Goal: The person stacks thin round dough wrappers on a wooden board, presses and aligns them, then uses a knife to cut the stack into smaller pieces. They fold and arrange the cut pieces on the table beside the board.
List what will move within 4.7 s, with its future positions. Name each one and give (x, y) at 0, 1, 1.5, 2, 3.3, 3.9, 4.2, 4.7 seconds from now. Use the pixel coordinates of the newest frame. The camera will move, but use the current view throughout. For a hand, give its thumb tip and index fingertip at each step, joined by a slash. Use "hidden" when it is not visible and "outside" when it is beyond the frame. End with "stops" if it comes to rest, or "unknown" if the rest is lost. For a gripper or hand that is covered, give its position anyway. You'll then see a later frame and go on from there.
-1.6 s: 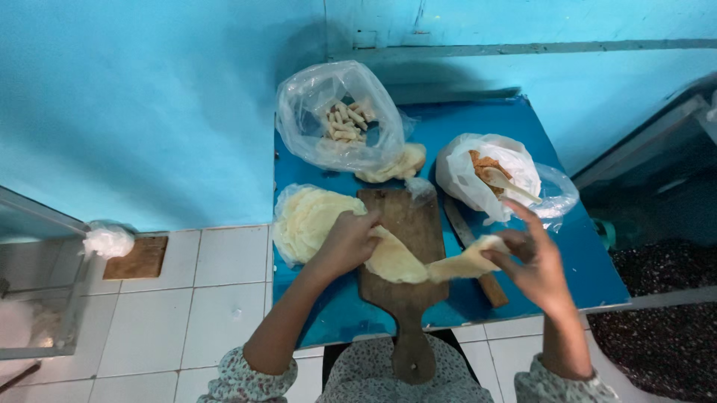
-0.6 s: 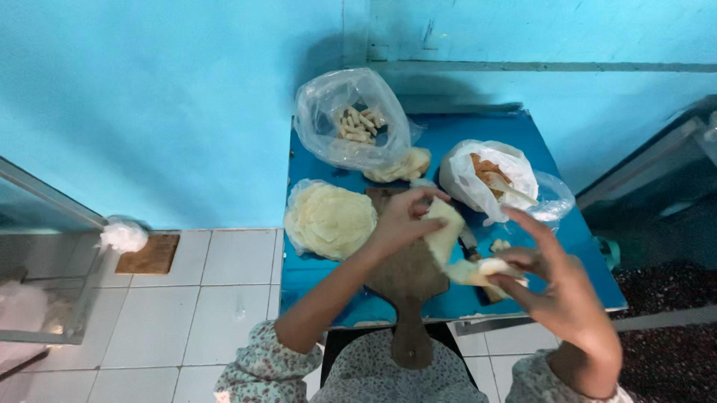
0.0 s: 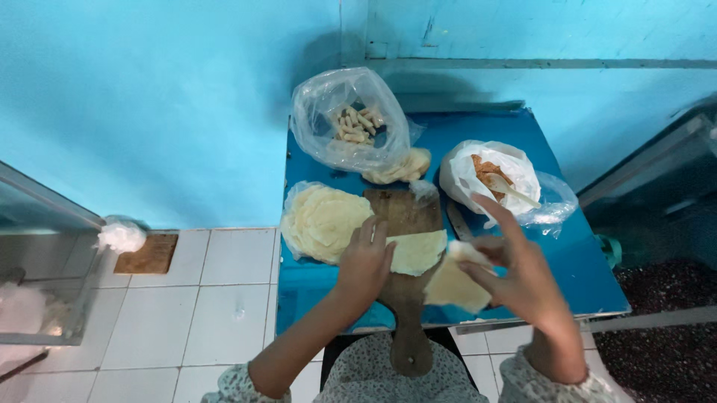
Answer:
knife with wooden handle: (460, 229) (460, 229) (466, 237) (430, 284) (417, 279) (417, 264) (420, 277) (414, 269)
half-round dough wrappers: (459, 280) (410, 251) (422, 245) stops
left hand: (392, 246)/(383, 223) (385, 253)/(377, 235) (411, 286)/(416, 266) (398, 298)/(405, 266) (399, 299)/(406, 267) (399, 298)/(406, 266) (395, 283)/(396, 256) (397, 286)/(406, 263)
right hand: (462, 269)/(481, 199) (436, 245)/(465, 201) (478, 298)/(504, 252) (441, 348)/(471, 307) (428, 343)/(444, 291) (429, 337)/(461, 285) (424, 334)/(446, 303) (431, 335)/(446, 290)

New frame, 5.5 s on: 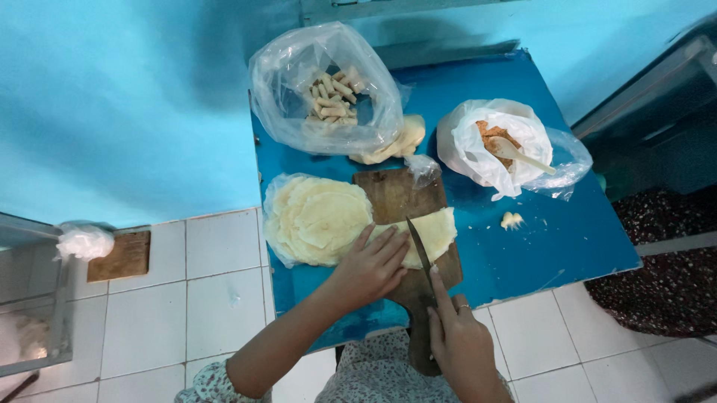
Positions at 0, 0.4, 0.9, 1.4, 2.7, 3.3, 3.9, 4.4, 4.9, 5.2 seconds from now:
knife with wooden handle: (430, 278) (429, 275) (428, 271) (429, 269) (432, 274) (427, 275) (426, 277) (428, 283) (436, 303) (482, 316)
right hand: (431, 312)/(437, 266) (430, 314)/(435, 265) (435, 312)/(435, 262) (438, 306)/(435, 255) (437, 304)/(437, 256) (437, 318)/(434, 265) (437, 326)/(435, 270) (438, 332)/(437, 278) (450, 342)/(447, 294) (487, 351)/(484, 309)

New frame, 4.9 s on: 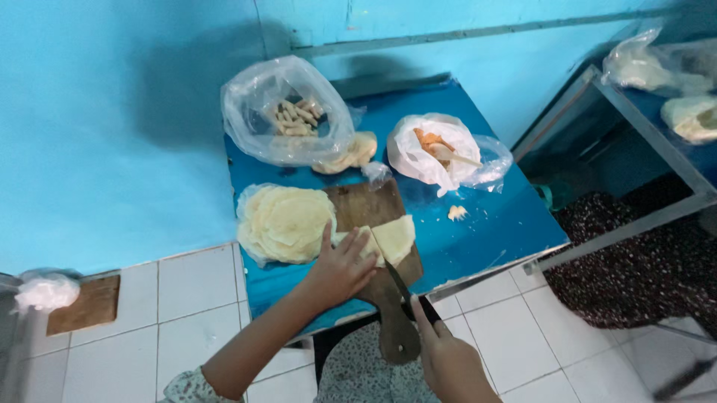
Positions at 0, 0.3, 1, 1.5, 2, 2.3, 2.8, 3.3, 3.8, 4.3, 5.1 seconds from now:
knife with wooden handle: (409, 305) (453, 313) (441, 248) (451, 246) stops
stack of cut dough wrappers: (379, 242) (379, 242) (378, 248) (397, 238) (396, 245) (398, 252) (397, 254) (366, 260) (367, 272) stops
thin quarter wrapper piece: hidden hidden hidden hidden hidden hidden hidden hidden hidden (407, 231) (387, 241)
left hand: (372, 274)/(373, 254) (371, 275)/(373, 256) (361, 250)/(354, 240) (384, 236)/(378, 224) (379, 244)/(361, 224) (365, 254)/(358, 237) (362, 261)/(362, 249) (365, 278)/(365, 261) (377, 285)/(368, 271) (355, 282)/(354, 273) (347, 284)/(362, 275)
right hand: (427, 345)/(420, 297) (463, 349)/(455, 308) (439, 266)/(449, 221) (399, 233)/(401, 192) (398, 242)/(389, 194) (404, 256)/(379, 207) (404, 263)/(374, 203) (375, 282)/(372, 235) (383, 276)/(379, 227) (422, 221)/(434, 195) (375, 294)/(375, 261)

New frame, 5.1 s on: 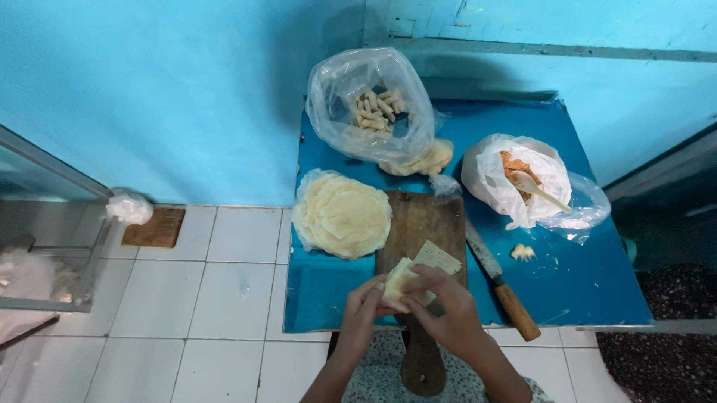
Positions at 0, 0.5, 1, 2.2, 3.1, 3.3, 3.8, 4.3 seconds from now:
stack of cut dough wrappers: (399, 284) (401, 289) (391, 286) (399, 292) (398, 287) (395, 289) (397, 293) (384, 282)
thin quarter wrapper piece: hidden (431, 270) (464, 239) hidden hidden hidden hidden hidden
left hand: (379, 283)/(396, 278) (394, 296)/(394, 280) (378, 290)/(379, 274) (384, 295)/(389, 279) (382, 297)/(392, 278) (389, 298)/(393, 279) (391, 298)/(391, 283) (362, 283)/(372, 271)
right hand: (404, 303)/(414, 271) (454, 263)/(463, 240) (472, 245)/(487, 228) (435, 283)/(450, 251) (398, 307)/(410, 278) (410, 296)/(421, 269) (452, 272)/(461, 251) (430, 278)/(435, 253)

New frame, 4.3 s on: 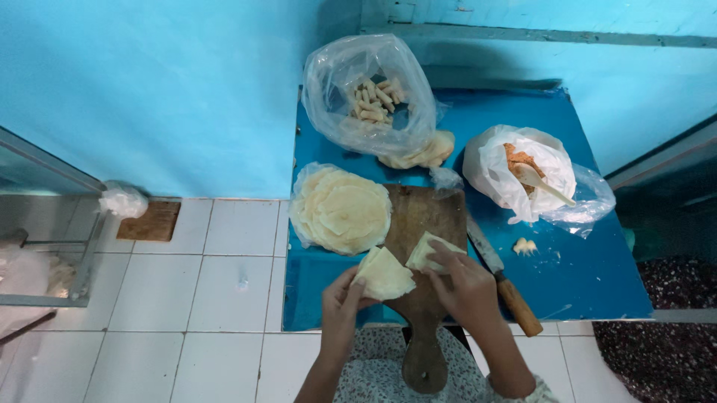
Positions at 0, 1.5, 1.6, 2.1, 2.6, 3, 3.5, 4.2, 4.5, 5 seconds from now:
stack of cut dough wrappers: (383, 275) (394, 281) (394, 279) (395, 285) (387, 275) (401, 272) (406, 274) (386, 271) (378, 268) (395, 276)
thin quarter wrapper piece: hidden hidden hidden hidden hidden hidden hidden (459, 267) (427, 256) (436, 249)
left hand: (361, 277)/(371, 265) (374, 290)/(387, 275) (380, 293)/(392, 278) (384, 287)/(390, 277) (366, 279)/(377, 268) (389, 289)/(400, 274) (403, 294)/(400, 270) (363, 273)/(373, 262) (354, 273)/(362, 260) (380, 283)/(388, 268)
right hand: (430, 271)/(435, 247) (401, 301)/(413, 275) (399, 299)/(414, 274) (448, 270)/(461, 246) (425, 271)/(426, 244) (402, 289)/(424, 266) (409, 290)/(432, 257) (489, 261)/(505, 242) (430, 266)/(435, 238) (417, 277)/(438, 256)

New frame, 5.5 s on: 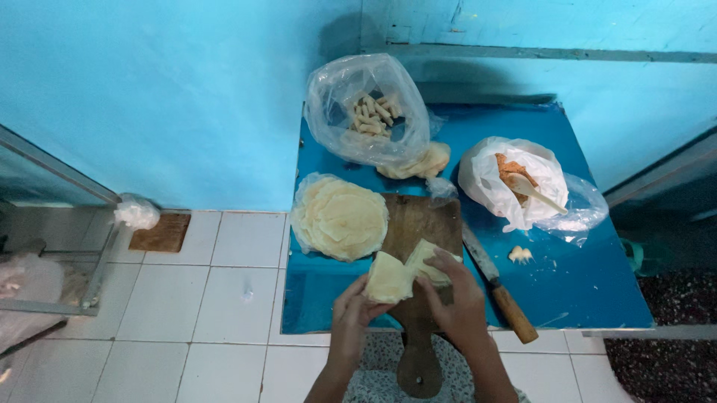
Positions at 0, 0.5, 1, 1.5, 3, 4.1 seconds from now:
stack of cut dough wrappers: (388, 280) (399, 287) (397, 290) (382, 287) (388, 284) (381, 284)
thin quarter wrapper piece: hidden hidden (413, 297) (469, 245) (436, 263) hidden
left hand: (367, 291)/(380, 270) (393, 309)/(396, 280) (393, 303)/(396, 284) (363, 290)/(371, 278) (366, 314)/(384, 276) (367, 294)/(375, 274)
right hand: (419, 284)/(436, 257) (405, 303)/(420, 275) (418, 295)/(435, 260) (459, 261)/(474, 245) (396, 315)/(410, 289) (430, 285)/(431, 259)

